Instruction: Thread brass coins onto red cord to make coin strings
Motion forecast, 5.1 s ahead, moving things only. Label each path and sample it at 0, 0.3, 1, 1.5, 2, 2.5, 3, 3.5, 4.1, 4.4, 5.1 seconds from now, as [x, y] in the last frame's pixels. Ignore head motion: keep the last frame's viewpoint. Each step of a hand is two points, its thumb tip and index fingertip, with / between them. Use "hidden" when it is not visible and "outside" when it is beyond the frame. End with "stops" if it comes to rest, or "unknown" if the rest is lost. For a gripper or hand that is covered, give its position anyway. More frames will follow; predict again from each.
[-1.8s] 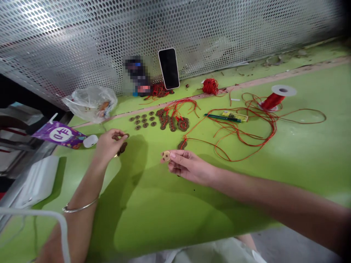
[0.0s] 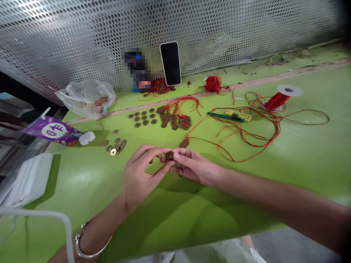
brass coin: [116, 131] [116, 131] [116, 131] [116, 134] [169, 154] [165, 156] hidden hidden hidden hidden hidden
left hand: [170, 160]/[170, 152] [144, 138]/[144, 130] [117, 132]/[115, 132] [118, 133]/[113, 134] [164, 154]/[159, 152] [168, 161]/[168, 151] [171, 164]/[171, 157] [170, 164]/[170, 158] [172, 167]/[173, 158] [133, 139]/[133, 136] [120, 142]/[114, 142]
right hand: [174, 156]/[167, 160] [174, 155]/[167, 155] [173, 157]/[166, 155] [173, 157]/[166, 156] [172, 158]/[165, 155] [172, 158]/[166, 159] [172, 157]/[166, 157] [172, 159]/[164, 159] [171, 160]/[161, 158] stops

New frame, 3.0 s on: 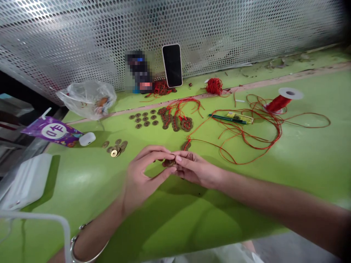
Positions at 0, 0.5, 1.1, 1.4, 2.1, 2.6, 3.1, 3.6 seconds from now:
brass coin: [118, 142] [118, 142] [118, 142] [117, 142] [116, 144] [153, 155] [168, 158] [170, 163]
left hand: [174, 166]/[174, 159] [173, 166]/[173, 160] [175, 169]/[177, 161] [135, 140]/[135, 137] [121, 143]/[115, 144] [151, 154]/[146, 153] [167, 162]/[168, 157] [171, 166]/[169, 160]

